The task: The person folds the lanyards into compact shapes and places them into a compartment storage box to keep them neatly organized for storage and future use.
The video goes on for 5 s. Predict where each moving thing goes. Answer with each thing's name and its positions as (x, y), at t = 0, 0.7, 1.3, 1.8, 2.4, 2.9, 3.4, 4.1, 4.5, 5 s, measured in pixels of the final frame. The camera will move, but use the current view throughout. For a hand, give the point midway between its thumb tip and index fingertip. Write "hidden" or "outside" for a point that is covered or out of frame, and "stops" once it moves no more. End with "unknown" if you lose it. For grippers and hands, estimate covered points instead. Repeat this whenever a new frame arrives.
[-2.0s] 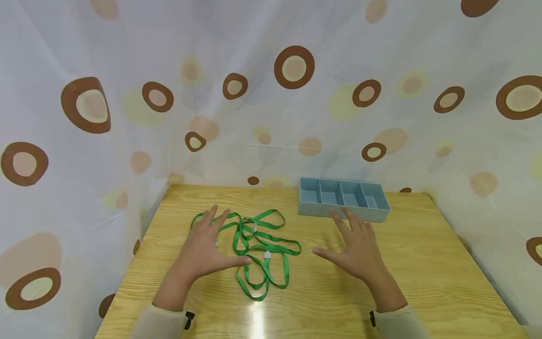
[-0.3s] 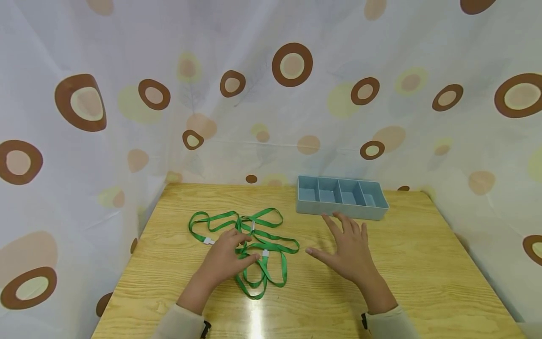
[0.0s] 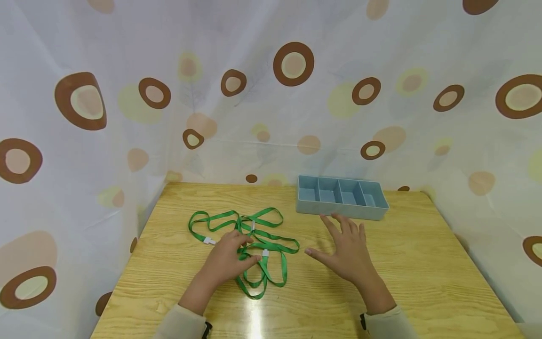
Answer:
left hand: (264, 248) (268, 250) (271, 253) (273, 254) (275, 256) (276, 256) (276, 257) stops
right hand: (318, 231) (313, 234) (312, 234) (312, 235) (311, 239) (308, 245) (304, 248) stops

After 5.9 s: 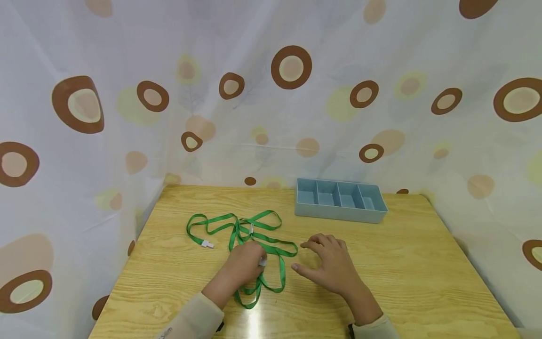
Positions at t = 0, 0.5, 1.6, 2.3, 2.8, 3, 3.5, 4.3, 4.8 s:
green lanyard with white clip: (260, 282) (261, 285) (266, 284) (277, 275) (279, 273) (279, 273) (285, 272) (310, 266) (309, 240)
left hand: (271, 262) (267, 263) (284, 257) (294, 245) (292, 238) (290, 235) (288, 231) (276, 218) (259, 200)
right hand: (302, 254) (302, 253) (293, 245) (291, 240) (289, 243) (290, 243) (293, 244) (303, 240) (311, 236)

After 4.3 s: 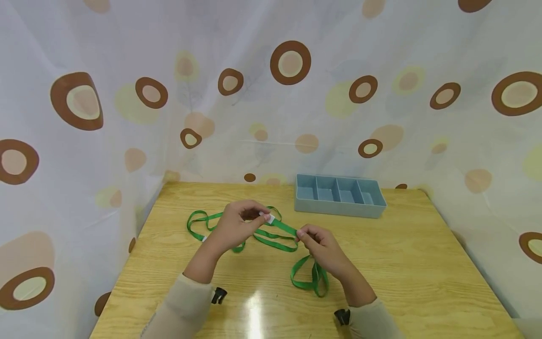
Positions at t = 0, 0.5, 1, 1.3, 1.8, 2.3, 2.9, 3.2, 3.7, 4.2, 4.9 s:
green lanyard with white clip: (310, 261) (309, 235) (307, 228) (305, 224) (300, 221) (294, 217) (289, 217) (287, 216) (284, 216) (283, 217) (285, 213)
left hand: (277, 214) (259, 196) (249, 189) (243, 186) (235, 181) (229, 181) (223, 181) (219, 181) (212, 179) (207, 178) (205, 179)
right hand: (304, 235) (311, 231) (317, 230) (322, 230) (329, 231) (336, 232) (347, 234) (352, 237) (356, 239) (359, 242) (369, 234)

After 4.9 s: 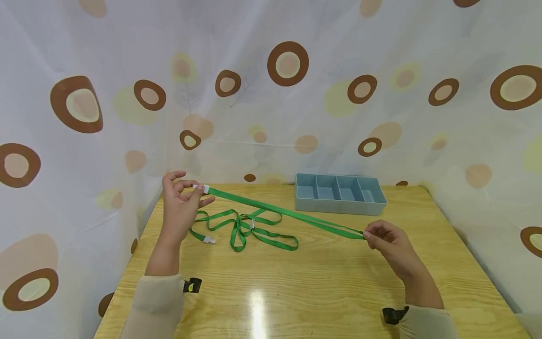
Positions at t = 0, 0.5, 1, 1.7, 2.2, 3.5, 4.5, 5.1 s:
left hand: (204, 179) (203, 180) (205, 181) (214, 182) (210, 183) (205, 183) (208, 183) (212, 187)

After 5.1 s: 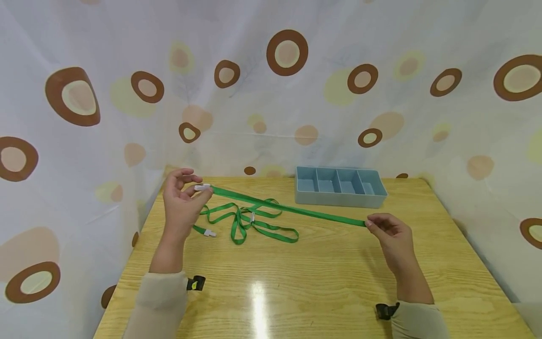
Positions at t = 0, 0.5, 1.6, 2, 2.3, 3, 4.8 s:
green lanyard with white clip: (287, 208) (287, 208) (271, 243) (270, 246) (270, 246) (291, 234) (274, 219)
left hand: (212, 181) (213, 181) (264, 194) (260, 194) (258, 194) (247, 188) (203, 176)
right hand: (370, 219) (371, 217) (275, 209) (273, 216) (272, 218) (295, 224) (354, 257)

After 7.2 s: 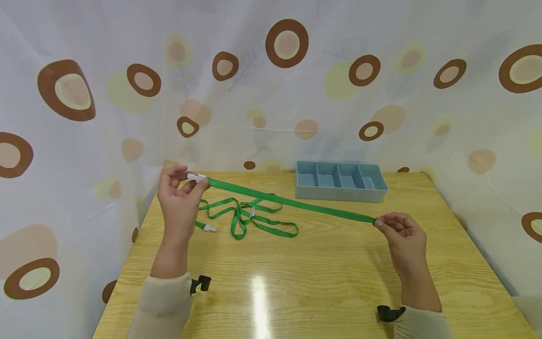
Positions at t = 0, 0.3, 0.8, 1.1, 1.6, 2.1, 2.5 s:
green lanyard with white clip: (288, 202) (290, 206) (293, 208) (291, 216) (286, 234) (279, 240) (277, 232)
left hand: (207, 174) (210, 175) (215, 174) (224, 176) (247, 187) (264, 193) (273, 194)
right hand: (383, 218) (384, 216) (383, 211) (369, 205) (334, 205) (305, 204) (295, 202)

